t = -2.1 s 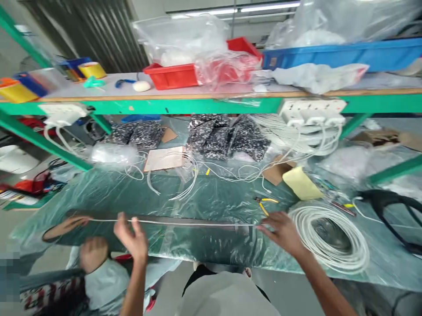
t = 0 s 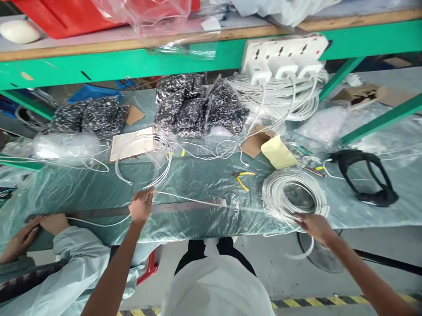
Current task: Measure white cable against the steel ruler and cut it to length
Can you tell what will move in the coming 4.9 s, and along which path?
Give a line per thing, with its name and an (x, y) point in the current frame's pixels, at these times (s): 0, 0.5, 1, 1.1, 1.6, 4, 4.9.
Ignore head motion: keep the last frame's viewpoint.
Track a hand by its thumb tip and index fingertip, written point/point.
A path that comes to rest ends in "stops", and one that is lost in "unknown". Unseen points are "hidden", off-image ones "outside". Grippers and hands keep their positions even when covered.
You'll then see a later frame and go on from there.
white cable: (165, 194) (226, 201) (288, 188) (298, 196) (301, 201) (184, 205) (191, 205)
left hand: (153, 193)/(155, 188) (223, 201)/(225, 182) (303, 204)/(314, 189) (308, 202)/(309, 199) (312, 203)/(310, 203) (204, 217)/(205, 207) (213, 207)/(217, 203)
right hand: (292, 218)/(290, 217) (293, 179)/(306, 191) (305, 202)/(304, 205) (339, 217)/(327, 209) unknown

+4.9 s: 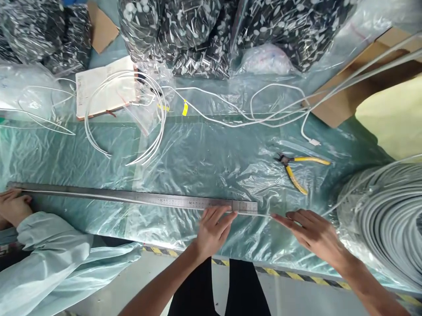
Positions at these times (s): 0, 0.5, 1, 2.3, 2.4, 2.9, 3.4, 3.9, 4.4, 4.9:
white cable: (191, 208) (200, 204) (200, 203) (195, 205) (197, 203) (197, 203) (195, 204) (191, 205) (187, 204) (183, 204)
yellow-handled cutting pliers: (295, 168) (295, 168) (295, 168) (295, 168) (295, 168) (295, 168) (295, 168) (321, 167) (345, 244) (283, 251)
left hand: (230, 219)/(238, 214) (247, 211)/(253, 211) (246, 211)/(254, 207) (247, 215)/(256, 210) (246, 214)/(257, 210) (246, 212)/(259, 208) stops
right hand: (294, 220)/(274, 216) (287, 216)/(271, 210) (286, 214)/(271, 208) (274, 215)/(261, 210) (275, 214)/(262, 210) (275, 214)/(264, 209) (284, 211)/(279, 206) (320, 174)/(318, 181) (346, 255)/(315, 260) (282, 263)/(282, 253)

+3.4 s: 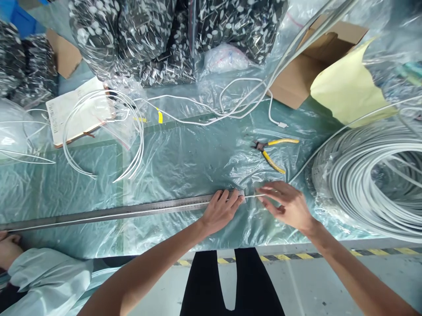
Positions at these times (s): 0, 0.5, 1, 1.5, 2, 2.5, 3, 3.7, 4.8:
white cable: (185, 205) (180, 207) (177, 207) (173, 208) (170, 209) (168, 210) (168, 209) (166, 209) (167, 215)
yellow-handled cutting pliers: (269, 150) (285, 147) (306, 207) (267, 228) (261, 226) (260, 222) (261, 219) (258, 217) hidden
right hand: (265, 193)/(260, 190) (285, 153)/(287, 160) (311, 218)/(289, 229) (269, 241)/(268, 232) (254, 219)/(253, 226) (251, 215)/(256, 228) (250, 213)/(253, 217) (251, 217)/(252, 220) unknown

